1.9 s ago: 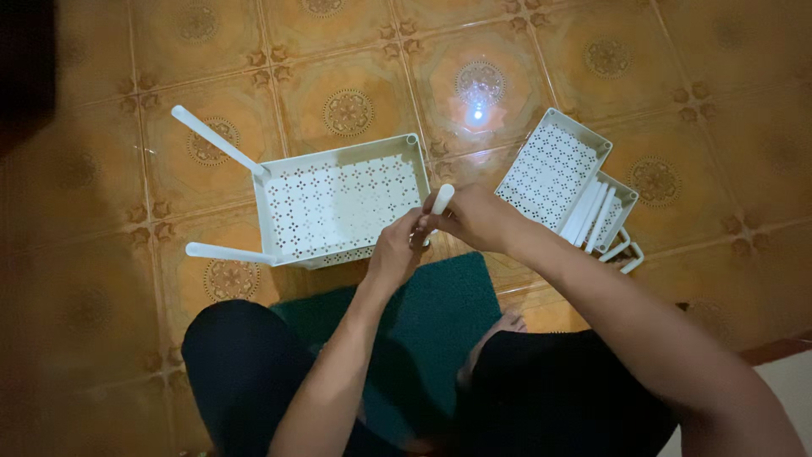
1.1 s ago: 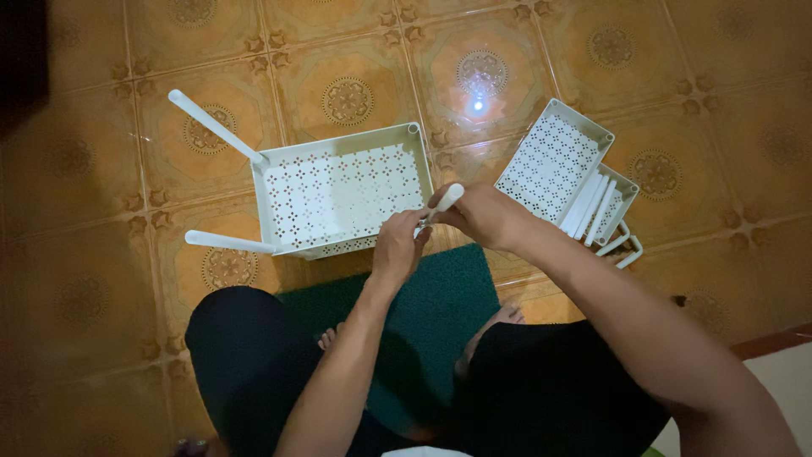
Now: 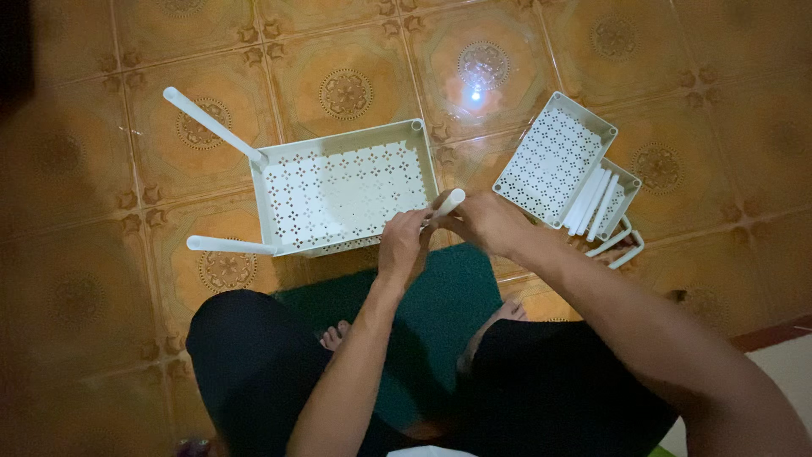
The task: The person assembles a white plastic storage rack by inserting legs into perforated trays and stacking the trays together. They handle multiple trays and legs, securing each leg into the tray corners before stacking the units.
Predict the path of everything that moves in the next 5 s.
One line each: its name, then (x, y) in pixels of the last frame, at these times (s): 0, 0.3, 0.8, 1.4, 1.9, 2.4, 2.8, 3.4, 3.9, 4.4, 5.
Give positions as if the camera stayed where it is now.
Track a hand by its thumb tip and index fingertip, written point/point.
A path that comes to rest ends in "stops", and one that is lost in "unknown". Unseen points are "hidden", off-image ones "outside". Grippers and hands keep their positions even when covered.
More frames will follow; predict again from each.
white plastic rack with perforated trays and upright legs: (344, 190) (343, 192) (344, 189) (343, 190) (340, 183) (354, 166) (341, 171) (311, 171) stops
white plastic leg: (445, 208) (444, 209) (446, 206) (445, 212) (416, 255) (348, 264) (158, 265) stops
left hand: (433, 222)/(432, 211) (429, 227)/(428, 214) (431, 224)/(430, 212) (442, 225)/(429, 217) (419, 262)/(412, 243) (370, 263)/(344, 248) (383, 261)/(378, 249) (485, 232)/(478, 195) (596, 245)/(603, 212) (593, 242)/(600, 223) (600, 226)/(599, 218)
right hand: (437, 223)/(436, 208) (439, 221)/(433, 212) (437, 223)/(435, 212) (437, 227)/(432, 215) (451, 206)/(428, 194) (433, 220)/(425, 215) (391, 251)/(384, 236) (531, 197)/(528, 178) (620, 242)/(621, 241) (587, 240)/(595, 241) (585, 248)/(588, 240)

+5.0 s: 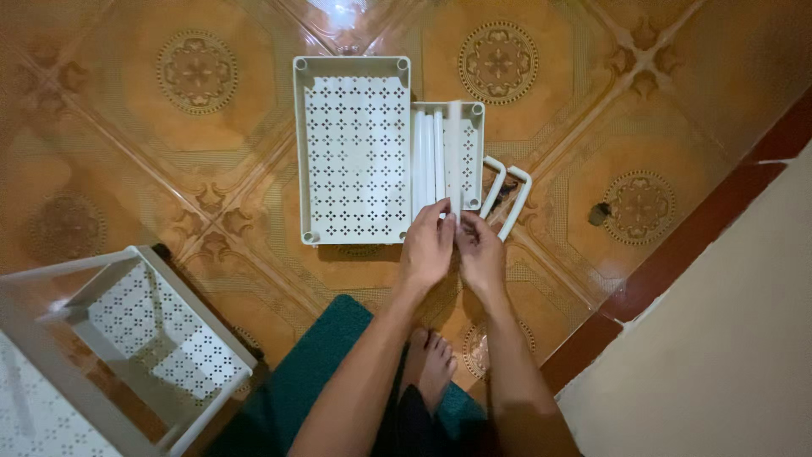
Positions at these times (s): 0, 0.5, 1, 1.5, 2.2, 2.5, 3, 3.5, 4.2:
white plastic rack with perforated trays and upright legs: (101, 368) (101, 368) (101, 368) (101, 368) (58, 380) (61, 377) (57, 392) (45, 401) (41, 404)
white plastic leg: (455, 163) (333, 266) (76, 433) outside outside outside outside outside outside
left hand: (449, 215)/(447, 199) (370, 269)/(365, 254) outside outside outside outside outside outside outside
right hand: (458, 230)/(459, 214) (384, 262)/(376, 247) outside outside outside outside outside stops

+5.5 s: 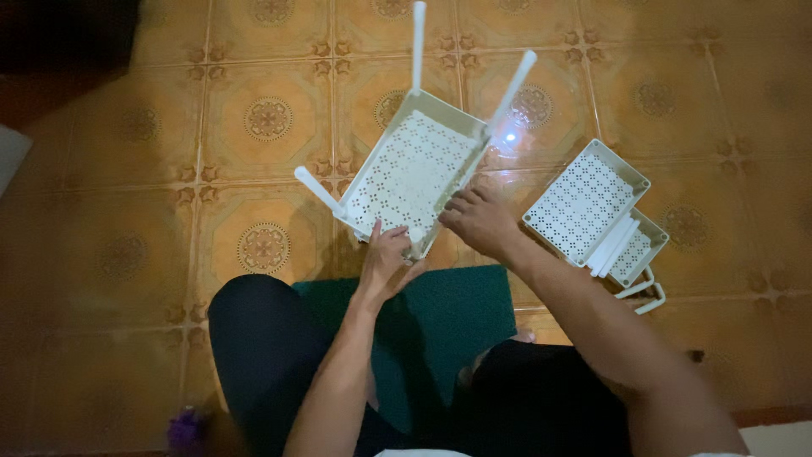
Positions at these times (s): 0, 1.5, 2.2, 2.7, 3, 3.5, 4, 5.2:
white plastic leg: (320, 192) (319, 121) (319, 121) (319, 121) (319, 121) (319, 121) (319, 121) hidden
white plastic leg: (412, 251) (336, 224) stops
white perforated plastic tray: (586, 202) (586, 202) (581, 220) (579, 220) (583, 216) (585, 211) (589, 172) (408, 151)
left hand: (423, 263)/(416, 252) (558, 252)/(560, 225) (588, 222)/(581, 195) (563, 215)/(564, 200) (571, 216)/(571, 206) (608, 214)/(593, 216) (674, 244)/(626, 218) (499, 205)/(498, 203)
right hand: (453, 222)/(446, 215) (571, 282)/(567, 239) (635, 252)/(658, 242) (635, 246)/(643, 244) (655, 244)/(662, 240) (703, 243)/(702, 232) (773, 229)/(768, 206) (550, 168)/(558, 122)

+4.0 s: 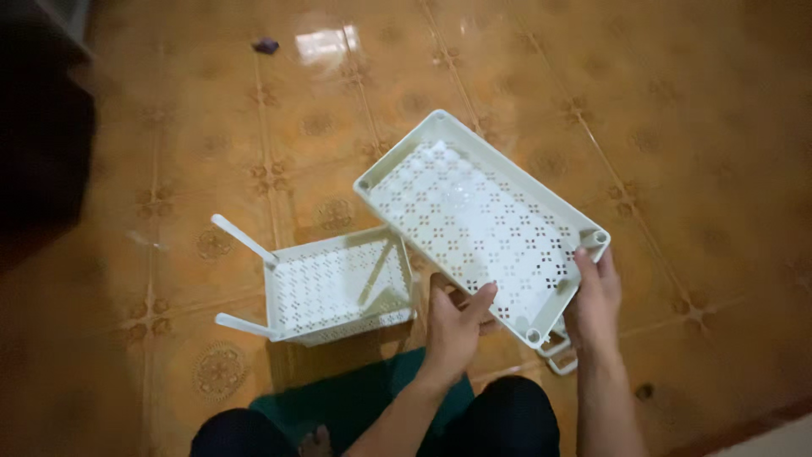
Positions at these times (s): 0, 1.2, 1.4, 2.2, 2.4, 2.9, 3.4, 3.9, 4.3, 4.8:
white plastic rack with perforated trays and upright legs: (340, 287) (340, 287) (340, 287) (338, 315) (338, 315) (336, 314) (332, 307) (332, 308) (333, 308) (340, 301)
white perforated plastic tray: (482, 228) (321, 243) (318, 248) (320, 247) (319, 247) (313, 246) (311, 232) (311, 234) (310, 234) (290, 243)
left hand: (490, 287)/(467, 272) (373, 280)/(380, 277) (370, 282)/(374, 276) (422, 282)/(416, 272) (422, 280)/(414, 268) (420, 278)/(419, 270) (417, 279)/(411, 263) (417, 280)/(411, 263) (416, 276)/(410, 263) (324, 304)/(320, 309)
right hand: (580, 257)/(582, 238) (403, 244)/(404, 208) (400, 246)/(401, 211) (409, 244)/(410, 211) (409, 243)/(410, 210) (407, 244)/(406, 208) (410, 243)/(411, 207) (409, 242)/(408, 206) (405, 240)/(408, 205) (355, 252)/(357, 223)

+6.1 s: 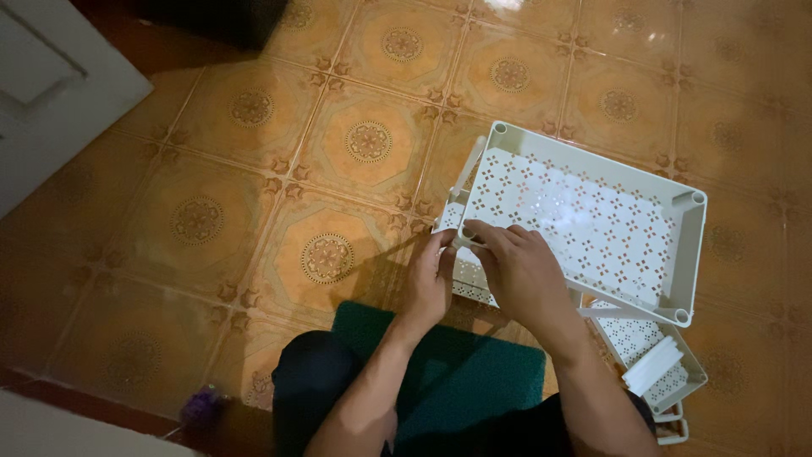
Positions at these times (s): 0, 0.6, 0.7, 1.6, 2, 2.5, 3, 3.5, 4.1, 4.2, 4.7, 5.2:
white plastic rack with perforated trays and upright legs: (467, 260) (467, 260) (468, 260) (481, 238) (490, 245) (516, 270) (533, 226) (529, 223) (523, 224) (524, 224) (522, 224) (531, 225)
white perforated plastic tray: (581, 225) (578, 221) (579, 223) (613, 227) (614, 205) (590, 188) (636, 187) (636, 187) stops
left hand: (454, 245)/(458, 230) (454, 242)/(459, 227) (455, 243)/(458, 228) (485, 271)/(488, 254) (522, 298)/(517, 276) (559, 306)/(553, 297) (544, 284)/(530, 244) (538, 276)/(540, 259) (535, 274)/(536, 258) (534, 273)/(535, 258) (533, 274)/(534, 254) (530, 277)/(533, 268)
right hand: (476, 252)/(468, 226) (474, 252)/(466, 227) (474, 252)/(467, 226) (486, 257)/(500, 229) (521, 284)/(522, 253) (598, 311)/(580, 284) (572, 295)/(573, 253) (572, 282)/(561, 255) (566, 285)/(556, 259) (565, 285)/(555, 259) (568, 290)/(551, 260) (534, 265)/(555, 243)

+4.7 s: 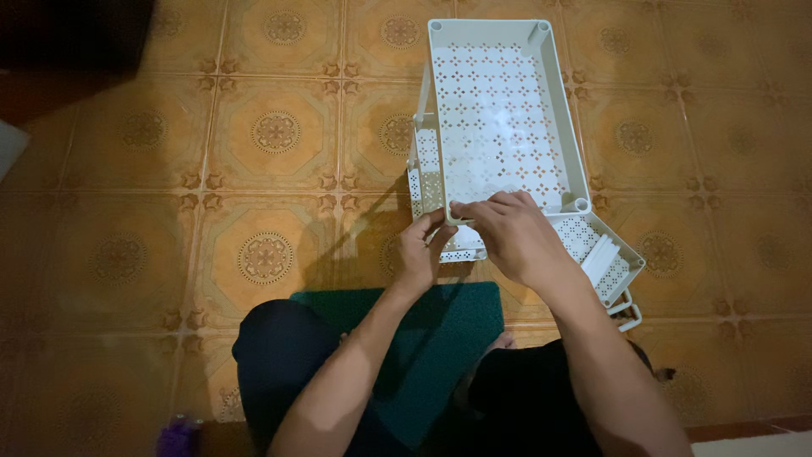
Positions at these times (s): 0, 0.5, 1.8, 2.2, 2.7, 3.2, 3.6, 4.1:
white plastic rack with perforated trays and upright legs: (433, 182) (436, 180) (462, 230) (439, 237) (437, 234) (430, 233) (428, 236) (420, 240)
white perforated plastic tray: (504, 121) (508, 122) (520, 150) (522, 154) (521, 153) (524, 153) (521, 158) (504, 161)
left hand: (454, 227)/(452, 208) (452, 230)/(453, 222) (415, 201)/(407, 192) (416, 211)/(414, 194) (415, 210)/(414, 199) (399, 205)/(405, 187) (399, 201)/(406, 186) (394, 198)/(389, 180)
right hand: (479, 232)/(457, 207) (441, 216)/(456, 191) (538, 228)/(537, 196) (437, 218)/(412, 185) (438, 215)/(412, 189) (428, 210)/(422, 191) (428, 216)/(419, 197) (422, 233)/(412, 211)

